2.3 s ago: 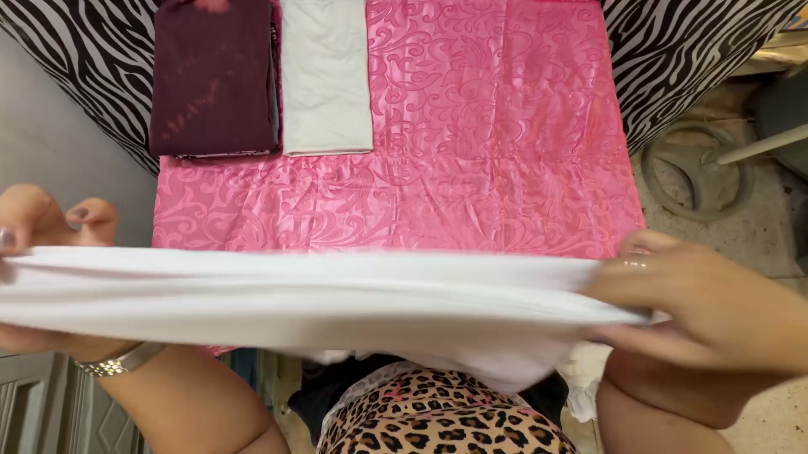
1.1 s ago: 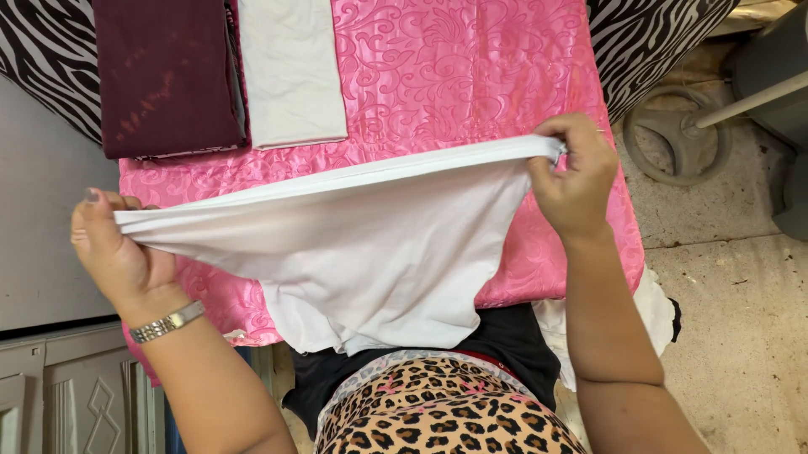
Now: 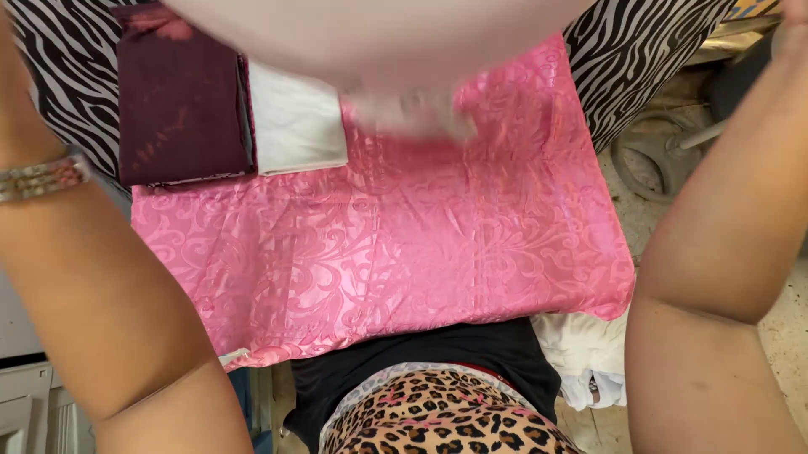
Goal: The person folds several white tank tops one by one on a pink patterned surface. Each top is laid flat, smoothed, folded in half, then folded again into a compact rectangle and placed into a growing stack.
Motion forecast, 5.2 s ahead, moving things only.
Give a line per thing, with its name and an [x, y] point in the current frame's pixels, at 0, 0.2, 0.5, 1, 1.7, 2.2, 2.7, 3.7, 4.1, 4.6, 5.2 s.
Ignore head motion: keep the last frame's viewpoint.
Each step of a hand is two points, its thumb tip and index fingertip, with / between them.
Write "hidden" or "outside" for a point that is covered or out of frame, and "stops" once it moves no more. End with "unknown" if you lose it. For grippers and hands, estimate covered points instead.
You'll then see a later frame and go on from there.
white tank top: [385, 38] [404, 43] [389, 126] [386, 134] [396, 164] [387, 171] [388, 155] [397, 166] [395, 167] [398, 177] [407, 172]
left hand: [127, 6]/[102, 13] [173, 103]/[137, 106] [283, 226]/[275, 215] [285, 244]/[286, 240] [297, 280]/[296, 270] [291, 304]/[293, 289] [389, 206]/[387, 186] [305, 208]/[291, 208] [312, 230]/[298, 241] [313, 266]/[291, 257] [372, 235]/[344, 203]

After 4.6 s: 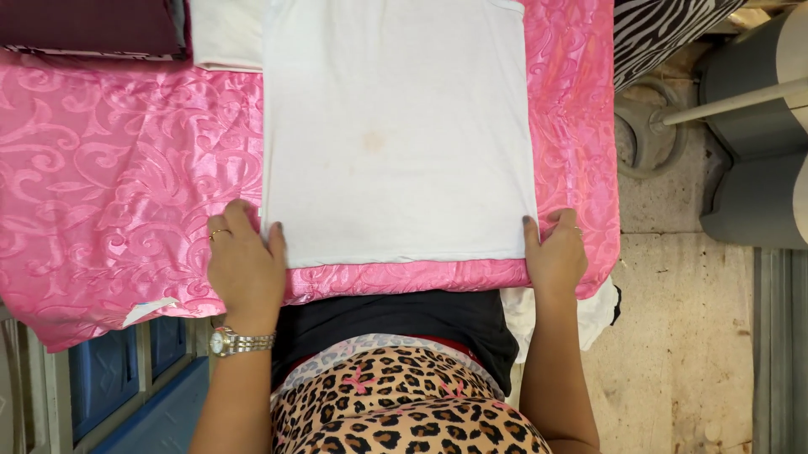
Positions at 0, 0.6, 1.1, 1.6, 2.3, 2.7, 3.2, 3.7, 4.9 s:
white tank top: [398, 120] [408, 114] [420, 111] [427, 125] [436, 122] [432, 126] [434, 161] [433, 157] [426, 176]
left hand: [279, 218]/[251, 203] [354, 185]/[323, 139] [410, 165]/[403, 125] [355, 175]/[322, 128] [314, 206]/[277, 164] [285, 237]/[270, 235] [322, 251]/[305, 230] [380, 163]/[351, 116] [305, 76]/[303, 59]
right hand: [529, 214]/[554, 211] [465, 175]/[491, 136] [418, 154]/[418, 118] [459, 170]/[500, 135] [529, 204]/[561, 171] [568, 229]/[574, 236] [545, 242]/[560, 225] [457, 142]/[477, 103] [538, 117]/[546, 115]

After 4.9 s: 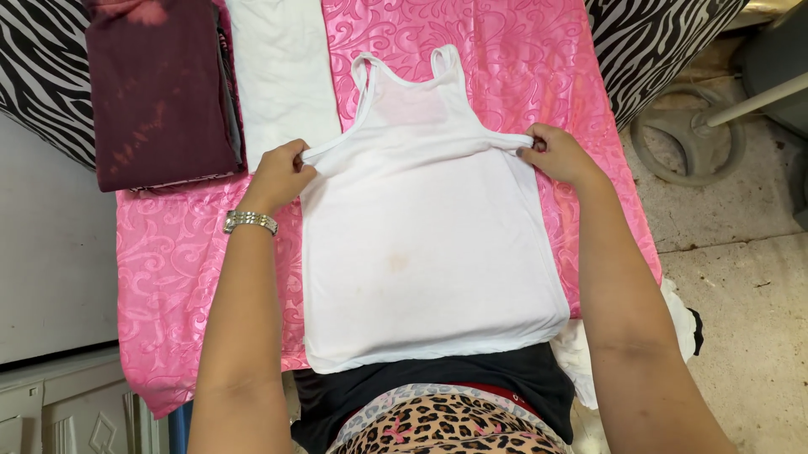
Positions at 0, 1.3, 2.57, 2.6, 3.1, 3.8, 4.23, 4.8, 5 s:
white tank top: [427, 227] [434, 19] [411, 203] [409, 201] [398, 196] [389, 196] [393, 196] [388, 200] [386, 203]
left hand: [309, 170]/[307, 157] [225, 52]/[190, 16] [420, 249]/[391, 209] [420, 249]/[390, 209] [414, 248]/[387, 208] [412, 249]/[387, 209] [412, 250]/[388, 209] [320, 285]/[299, 266] [388, 282]/[372, 249]
right hand: [519, 154]/[527, 150] [650, 28]/outside [374, 157]/[402, 145] [380, 160]/[402, 148] [393, 163]/[401, 169] [377, 138]/[372, 145] [371, 148]/[387, 151] [362, 158]/[366, 147] [404, 137]/[410, 124]

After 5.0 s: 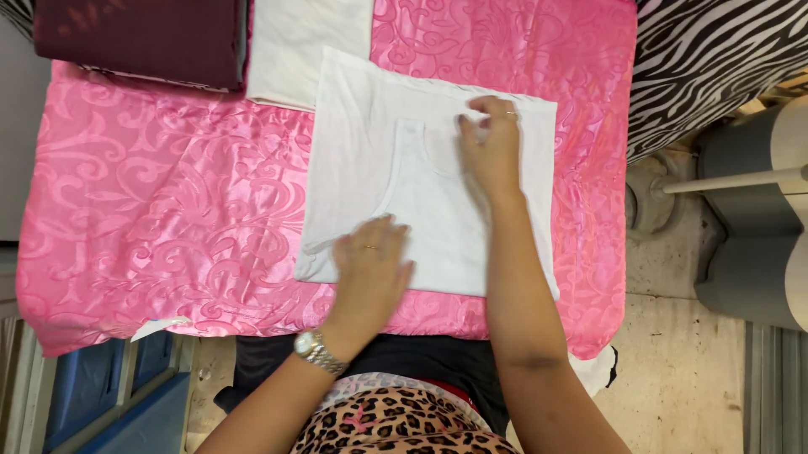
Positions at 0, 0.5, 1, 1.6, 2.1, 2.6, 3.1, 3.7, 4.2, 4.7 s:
white tank top: [429, 187] [423, 184] [435, 181] [430, 182] [422, 178] [451, 182] [448, 228] [441, 227] [436, 206] [443, 207]
left hand: [411, 269]/[404, 231] [487, 322]/[501, 271] [473, 218]/[467, 183] [489, 136]/[492, 126] [484, 184]/[486, 144] [337, 269]/[321, 265] [338, 288]/[317, 262] [412, 147]/[407, 141] [426, 248]/[421, 208] [426, 267]/[421, 225]
right hand: [466, 124]/[475, 113] [507, 136]/[509, 148] [515, 150]/[513, 159] [531, 276]/[543, 272] [542, 281]/[547, 282] [580, 291]/[581, 283] [580, 286]/[581, 273] [524, 175]/[525, 169] [424, 236]/[436, 196] [547, 276]/[554, 253]

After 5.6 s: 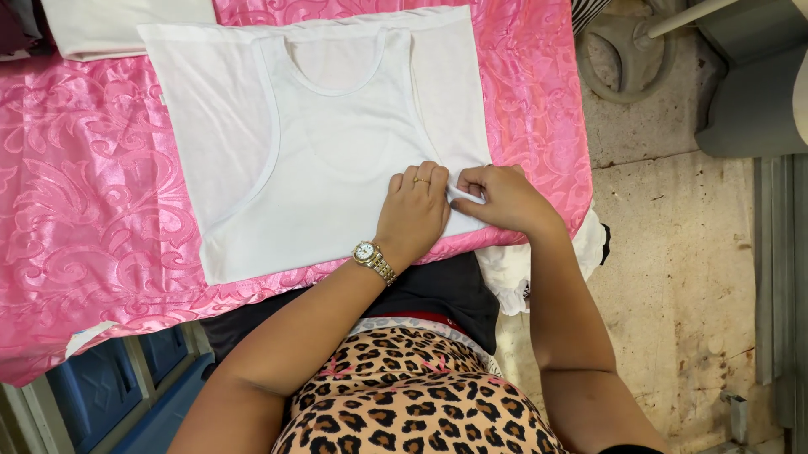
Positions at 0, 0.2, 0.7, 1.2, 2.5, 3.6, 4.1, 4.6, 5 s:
white tank top: [328, 145] [328, 147] [330, 145] [337, 136] [348, 146] [358, 153] [361, 152] [394, 145] [376, 148]
left hand: [442, 200]/[444, 178] [443, 198]/[443, 176] [458, 219]/[449, 172] [361, 246]/[348, 198] [213, 269]/[189, 248] [179, 271]/[187, 264] [206, 148]/[189, 150] [326, 4]/outside [344, 63]/[315, 25]
right hand: [457, 207]/[469, 195] [460, 200]/[465, 183] [492, 184]/[505, 161] [430, 238]/[432, 190] [202, 232]/[211, 227] [230, 315]/[235, 289] [238, 295]/[249, 288] [357, 263]/[370, 265] [378, 256]/[390, 260]

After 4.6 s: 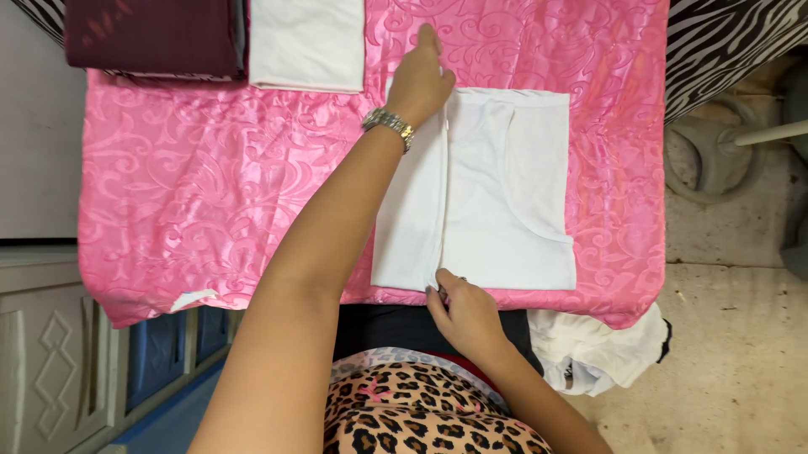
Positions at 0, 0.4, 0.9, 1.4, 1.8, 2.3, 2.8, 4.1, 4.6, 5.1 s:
white tank top: [477, 192] [462, 191] [472, 188] [464, 184] [463, 180] [459, 196] [461, 197] [425, 178] [422, 184] [417, 182]
left hand: [444, 70]/[431, 44] [453, 118]/[437, 87] [435, 276]/[429, 230] [433, 325]/[441, 264] [433, 338]/[437, 266] [513, 181]/[517, 165] [548, 107]/[551, 106] [441, 312]/[458, 276] [430, 326]/[466, 284] [429, 284]/[450, 250]
right hand: [426, 289]/[436, 293] [447, 286]/[456, 293] [373, 213]/[391, 165] [361, 102]/[380, 56] [363, 114]/[374, 72] [521, 247]/[546, 219] [540, 271]/[550, 269] [386, 201]/[411, 152] [382, 88]/[431, 49] [494, 162]/[480, 150]

